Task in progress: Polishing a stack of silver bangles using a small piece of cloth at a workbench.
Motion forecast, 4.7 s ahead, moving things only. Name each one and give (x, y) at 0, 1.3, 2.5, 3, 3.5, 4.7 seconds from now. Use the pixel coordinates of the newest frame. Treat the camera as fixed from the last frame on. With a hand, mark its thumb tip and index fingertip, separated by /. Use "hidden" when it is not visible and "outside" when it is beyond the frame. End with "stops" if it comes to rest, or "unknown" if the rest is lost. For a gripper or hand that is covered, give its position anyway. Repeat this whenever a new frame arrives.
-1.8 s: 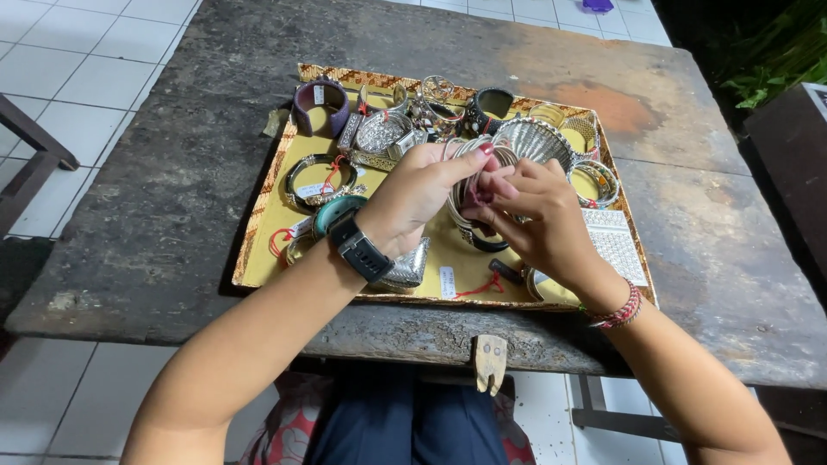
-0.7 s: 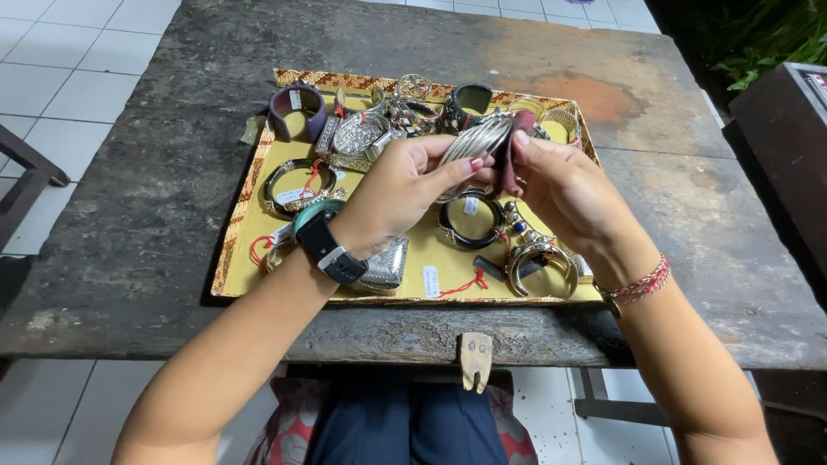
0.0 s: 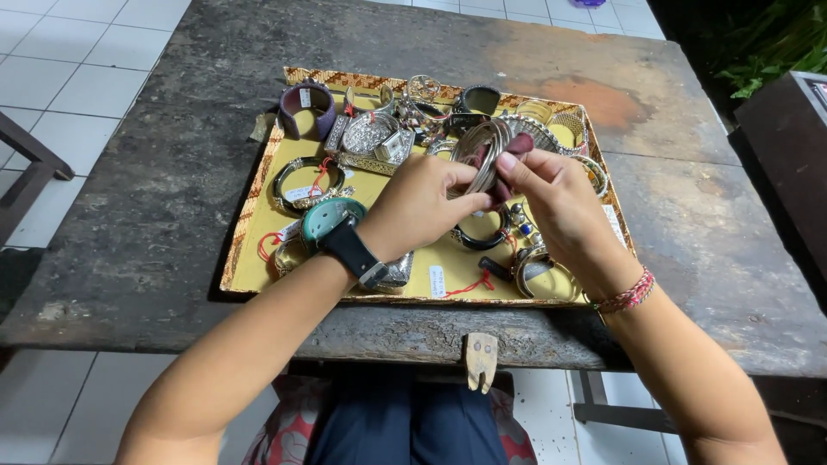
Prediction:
stack of silver bangles: (481, 152) (476, 159) (452, 160) (473, 186) (465, 214) (466, 194)
small maroon polishing cloth: (507, 165) (511, 174) (499, 164) (530, 122) (487, 178) (485, 154)
left hand: (491, 196)/(482, 205) (490, 190)/(468, 213) (473, 169)/(463, 173) (480, 187)/(475, 221) (478, 184)/(474, 181) (461, 147)/(471, 180)
right hand: (494, 161)/(489, 182) (498, 158)/(491, 182) (532, 137)/(490, 148) (527, 133)/(530, 121) (472, 191)/(460, 191) (503, 160)/(480, 147)

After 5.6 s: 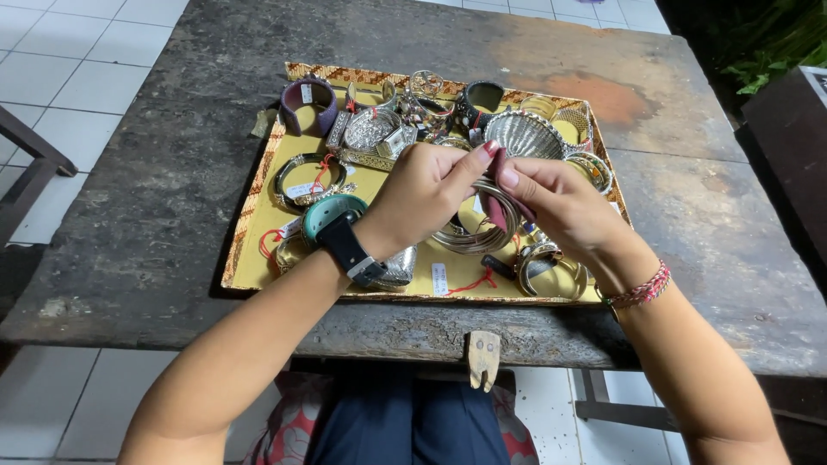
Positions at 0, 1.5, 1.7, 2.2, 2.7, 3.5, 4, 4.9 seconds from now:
stack of silver bangles: (476, 214) (475, 212) (475, 212) (470, 216) (465, 190) (469, 177) (462, 220) (460, 191)
small maroon polishing cloth: (500, 194) (496, 191) (497, 191) (491, 186) (497, 185) (499, 176) (495, 204) (493, 198)
left hand: (489, 147)/(459, 210) (481, 143)/(460, 203) (482, 142)/(460, 205) (485, 152)/(451, 209) (467, 114)/(453, 177) (450, 107)/(451, 171) (485, 159)/(457, 214) (464, 116)/(446, 178)
right hand: (502, 174)/(489, 206) (495, 172)/(487, 200) (499, 171)/(489, 201) (489, 174)/(480, 175) (501, 171)/(489, 170) (512, 171)/(498, 169) (489, 193)/(482, 197) (503, 177)/(501, 196)

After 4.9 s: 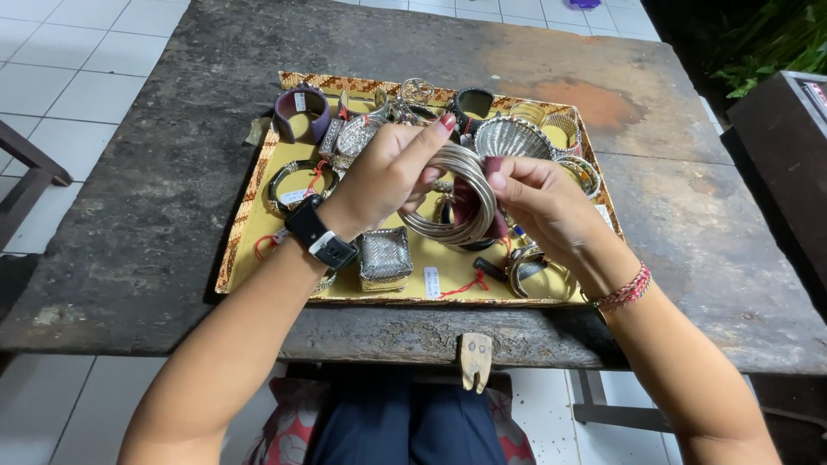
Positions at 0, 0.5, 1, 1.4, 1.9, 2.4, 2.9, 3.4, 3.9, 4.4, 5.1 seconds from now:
stack of silver bangles: (447, 194) (452, 224) (456, 187) (459, 222) (453, 194) (457, 223) (465, 201) (463, 199) (463, 188) (456, 186) (451, 195)
small maroon polishing cloth: (479, 200) (471, 195) (486, 186) (481, 194) (471, 148) (473, 177) (482, 138) (476, 138) (520, 121) (484, 153) (504, 145)
left hand: (448, 121)/(432, 182) (473, 162)/(444, 219) (442, 109)/(428, 172) (474, 156)/(453, 214) (440, 115)/(445, 176) (462, 149)/(458, 209) (455, 133)/(473, 173) (454, 145)/(477, 152) (454, 146)/(469, 154) (452, 149)/(467, 154) (456, 150)/(461, 159)
right hand: (489, 180)/(487, 199) (477, 187)/(484, 199) (492, 176)/(490, 190) (481, 185)/(484, 197) (491, 175)/(491, 185) (486, 187)/(482, 193) (500, 169)/(495, 178) (495, 168)/(481, 175) (543, 132)/(530, 142) (487, 178)/(494, 140) (525, 134)/(508, 134)

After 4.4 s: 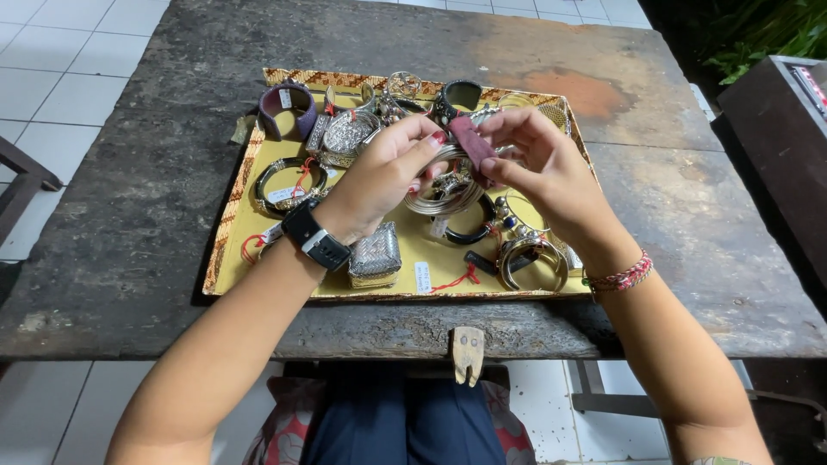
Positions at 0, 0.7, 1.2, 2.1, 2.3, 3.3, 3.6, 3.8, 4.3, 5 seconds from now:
stack of silver bangles: (445, 180) (440, 188) (440, 189) (436, 199) (436, 204) (437, 190) (444, 212) (436, 176) (442, 205) (441, 186)
small maroon polishing cloth: (472, 145) (492, 136) (492, 153) (465, 176) (465, 180) (481, 186) (478, 196) (492, 182) stops
left hand: (439, 141)/(455, 146) (443, 143)/(449, 152) (444, 146)/(449, 155) (439, 141)/(447, 156) (444, 149)/(450, 161) (443, 137)/(449, 160) (450, 153)/(454, 176) (425, 116)/(430, 141) (448, 147)/(456, 170) (437, 132)/(444, 159)
right hand: (476, 170)/(482, 132) (513, 125)/(496, 125) (499, 138)/(487, 134) (457, 174)/(464, 156) (456, 177)/(467, 162) (468, 176)/(476, 167) (461, 187)/(472, 174) (483, 168)/(488, 162) (469, 177)/(479, 170) (475, 165)/(478, 164)

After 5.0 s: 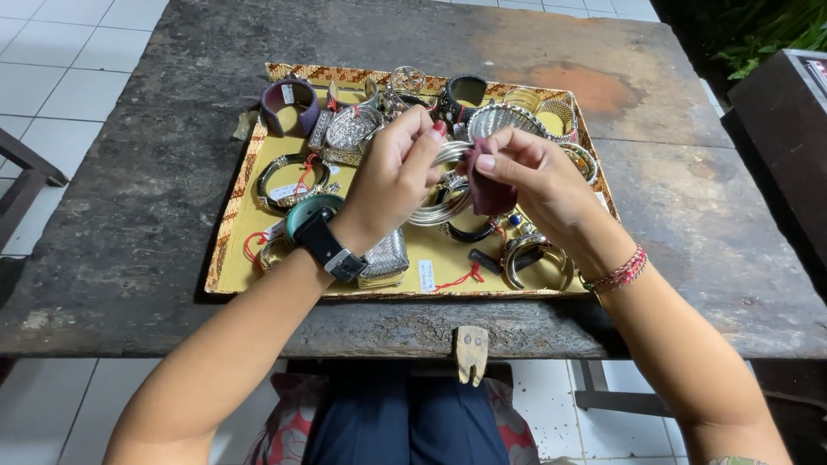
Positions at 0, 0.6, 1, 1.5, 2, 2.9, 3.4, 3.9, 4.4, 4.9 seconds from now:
stack of silver bangles: (443, 183) (443, 193) (452, 203) (477, 168) (459, 203) (461, 192) (470, 191) (463, 204) (472, 187) (453, 225)
small maroon polishing cloth: (488, 181) (486, 184) (485, 194) (524, 158) (499, 184) (507, 167) (511, 167) (501, 177) (511, 167) (489, 207)
left hand: (439, 128)/(446, 156) (445, 135)/(451, 162) (453, 153)/(459, 176) (464, 141)/(487, 172) (469, 159)/(474, 203) (461, 146)/(472, 195) (463, 138)/(493, 188) (464, 156)/(452, 211) (457, 139)/(475, 195) (463, 161)/(451, 212)
right hand: (478, 162)/(482, 161) (463, 173)/(477, 163) (468, 183)/(484, 177) (519, 124)/(520, 133) (488, 160)/(504, 158) (504, 139)/(508, 149) (508, 138)/(508, 149) (491, 154)/(503, 160) (504, 139)/(513, 146) (460, 192)/(476, 184)

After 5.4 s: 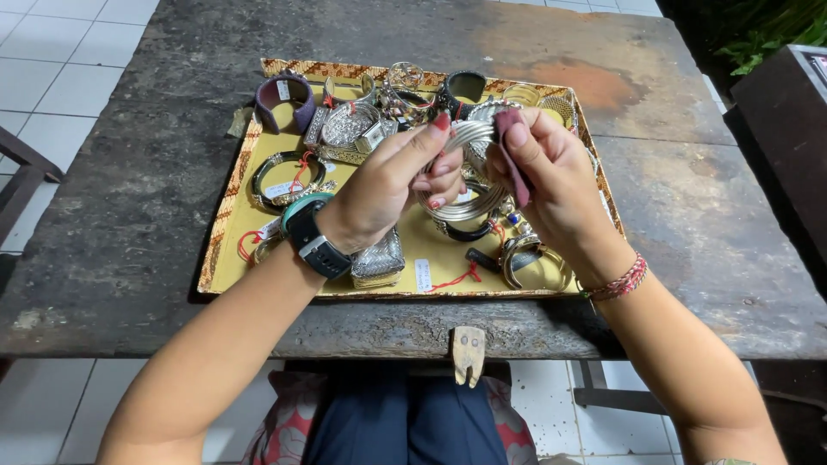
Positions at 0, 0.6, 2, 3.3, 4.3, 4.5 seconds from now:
stack of silver bangles: (465, 171) (460, 183) (451, 194) (445, 192) stops
small maroon polishing cloth: (513, 155) (512, 171) (496, 194) (510, 160) (486, 179) (488, 173)
left hand: (441, 121)/(447, 181) (456, 130)/(442, 190) (446, 125)/(420, 197) (452, 125)/(432, 198) (449, 134)/(439, 210) (443, 136)/(437, 208)
right hand: (507, 130)/(504, 140) (509, 142)/(502, 149) (494, 165)/(490, 173) (510, 130)/(511, 133) (476, 162)/(473, 151) (484, 148)/(487, 138)

